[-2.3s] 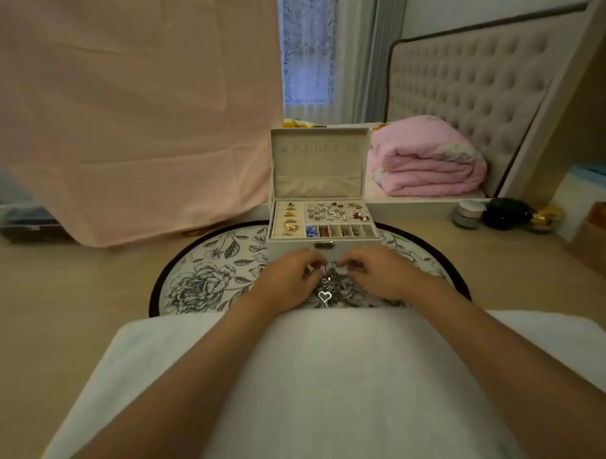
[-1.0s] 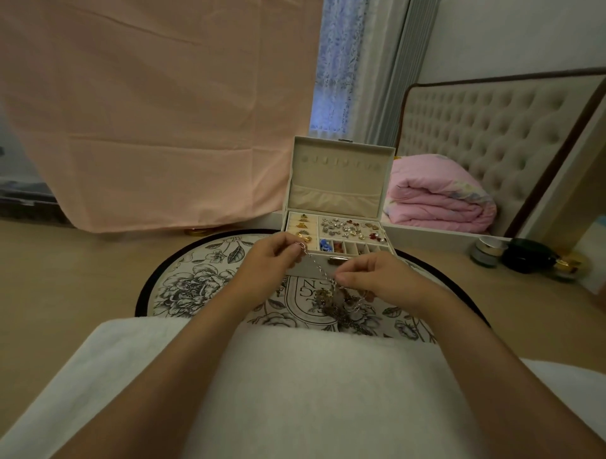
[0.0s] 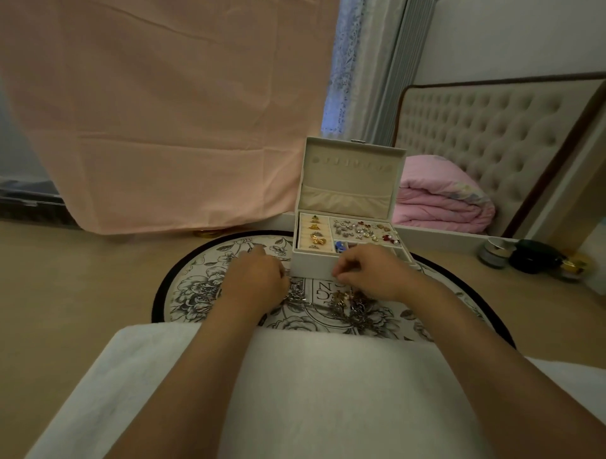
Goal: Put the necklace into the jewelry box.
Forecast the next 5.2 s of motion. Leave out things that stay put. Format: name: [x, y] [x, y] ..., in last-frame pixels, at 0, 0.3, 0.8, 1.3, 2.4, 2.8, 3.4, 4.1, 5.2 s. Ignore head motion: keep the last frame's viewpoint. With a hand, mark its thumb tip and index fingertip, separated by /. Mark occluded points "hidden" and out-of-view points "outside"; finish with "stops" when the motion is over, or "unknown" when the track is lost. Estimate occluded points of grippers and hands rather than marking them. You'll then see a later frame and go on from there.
gold pendant necklace: [340, 298] [342, 298] [349, 299] [337, 298] [341, 295] [334, 282] [338, 295] [336, 294] [260, 287]
chunky silver chain necklace: [317, 307] [363, 316] stops
left hand: [286, 271]/[281, 270] [334, 298]/[330, 290] [347, 288]/[346, 283] [340, 273]/[350, 264] [336, 295]/[334, 294] [338, 263]/[336, 270] [346, 275]/[347, 258] [318, 310]/[320, 298] [274, 249]/[276, 258]
right hand: [334, 277]/[331, 276] [349, 304]/[357, 292] [349, 285]/[338, 281] [349, 275]/[351, 275] [351, 286]/[341, 285] [339, 288]/[333, 278] [350, 270]/[345, 264] [357, 257]/[350, 252] [326, 258]/[319, 255]

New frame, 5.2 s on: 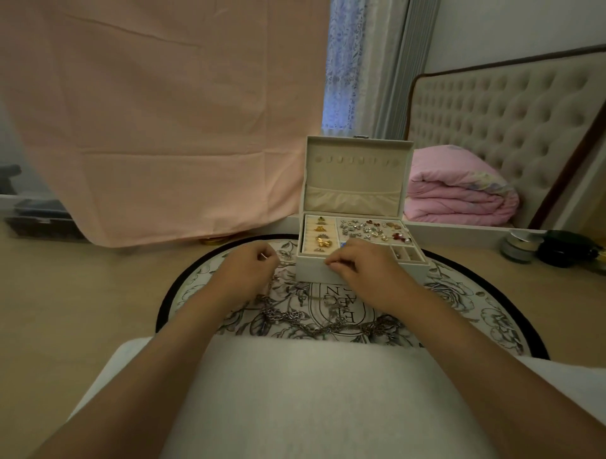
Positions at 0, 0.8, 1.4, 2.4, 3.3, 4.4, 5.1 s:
gold pendant necklace: [262, 295] hidden hidden hidden hidden [246, 296] [246, 296]
left hand: [276, 255]/[278, 264] [283, 314]/[290, 306] [292, 293]/[292, 291] [288, 272]/[286, 285] [297, 288]/[300, 287] [351, 316]/[349, 309] [348, 309]/[341, 291]
right hand: [330, 262]/[323, 258] [303, 281]/[291, 276] [304, 299]/[308, 300] [324, 258]/[324, 272] [323, 293]/[308, 287] [357, 291]/[354, 291] [354, 280]/[352, 285]

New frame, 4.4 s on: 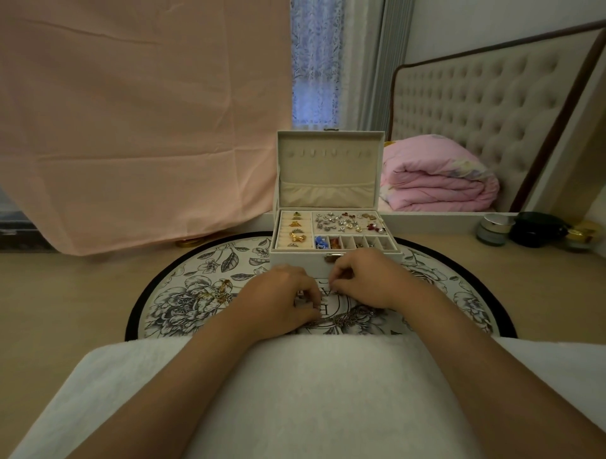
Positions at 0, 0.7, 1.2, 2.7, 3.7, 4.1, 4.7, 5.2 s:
thin silver necklace: hidden [324, 286] [320, 296] [308, 266] [338, 250] [315, 287] [303, 302] [295, 292]
left hand: [324, 309]/[323, 302] [321, 302]/[314, 284] [311, 303]/[306, 287] [277, 271]/[280, 278] [332, 270]/[334, 282] [316, 281]/[312, 288] [290, 296]/[291, 293] [285, 272]/[287, 281]
right hand: [330, 283]/[328, 284] [326, 273]/[324, 277] [329, 291]/[325, 286] [339, 228]/[334, 230] [346, 213]/[342, 215] [316, 281]/[317, 285] [324, 288]/[318, 288] [301, 287]/[302, 292]

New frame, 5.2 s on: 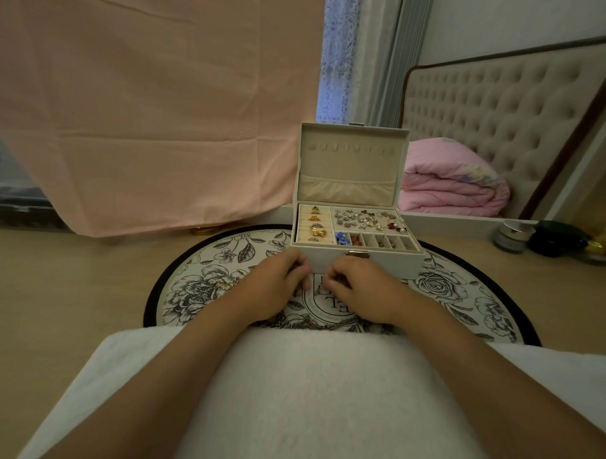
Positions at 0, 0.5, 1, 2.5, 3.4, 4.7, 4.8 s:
thin silver necklace: [317, 287] [313, 281] [314, 275] [311, 265] [269, 285] [275, 265] [275, 270]
left hand: [308, 266]/[310, 276] [306, 262]/[305, 266] [301, 266]/[301, 276] [290, 262]/[298, 267] [236, 273]/[251, 274] [250, 247]/[260, 261] [249, 243]/[256, 259]
right hand: [323, 282]/[324, 287] [320, 284]/[318, 279] [323, 287]/[323, 277] [332, 257]/[322, 259] [297, 295]/[299, 298] [294, 258]/[290, 272] [293, 254]/[288, 269]

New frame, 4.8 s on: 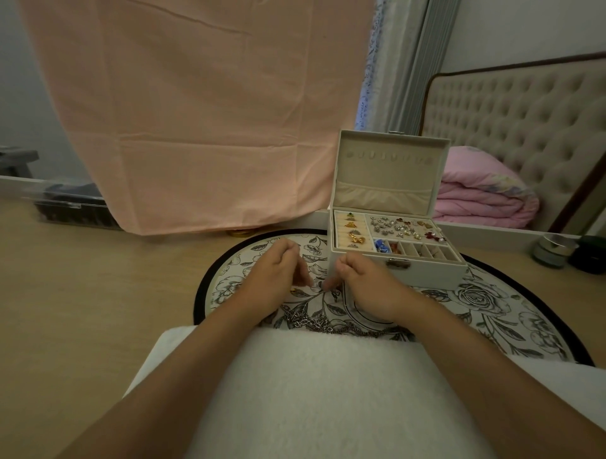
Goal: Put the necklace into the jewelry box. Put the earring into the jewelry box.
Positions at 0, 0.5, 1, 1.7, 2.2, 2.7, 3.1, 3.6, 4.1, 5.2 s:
thin silver necklace: [319, 274] [324, 272] [342, 255] [363, 184] [365, 145] [350, 154] [352, 165] [353, 166] [362, 160] [349, 166]
left hand: [294, 247]/[301, 263] [310, 280]/[315, 288] [338, 257]/[346, 269] [356, 169]/[356, 183] [356, 134]/[349, 146] [345, 145]/[332, 162] [350, 160]/[348, 169] [347, 173]/[350, 170] [376, 178]/[377, 184] [349, 195]/[349, 183]
right hand: [337, 260]/[331, 274] [332, 260]/[330, 269] [349, 242]/[344, 248] [384, 189]/[371, 200] [380, 132]/[371, 141] [358, 140]/[365, 153] [358, 165]/[363, 183] [355, 181]/[356, 190] [369, 161]/[367, 166] [359, 160]/[355, 162]

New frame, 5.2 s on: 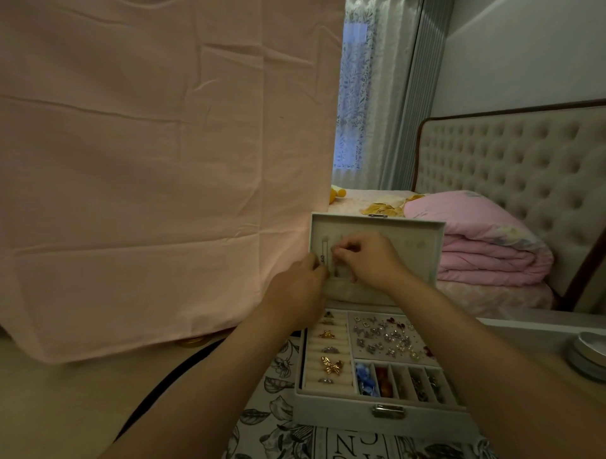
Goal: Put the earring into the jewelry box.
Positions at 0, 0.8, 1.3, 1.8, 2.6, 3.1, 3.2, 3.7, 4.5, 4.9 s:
left hand: [325, 292]/[325, 274] [292, 317]/[297, 306] [210, 444]/[220, 434] [207, 421]/[209, 428] [161, 423]/[153, 442] [176, 445]/[189, 438] [194, 452]/[205, 443] outside [192, 456]/[199, 447] outside
right hand: [335, 248]/[330, 251] [313, 324]/[302, 310] outside/[205, 451] [215, 440]/[213, 432] [226, 448]/[213, 440] outside outside outside outside [230, 406]/[224, 418]

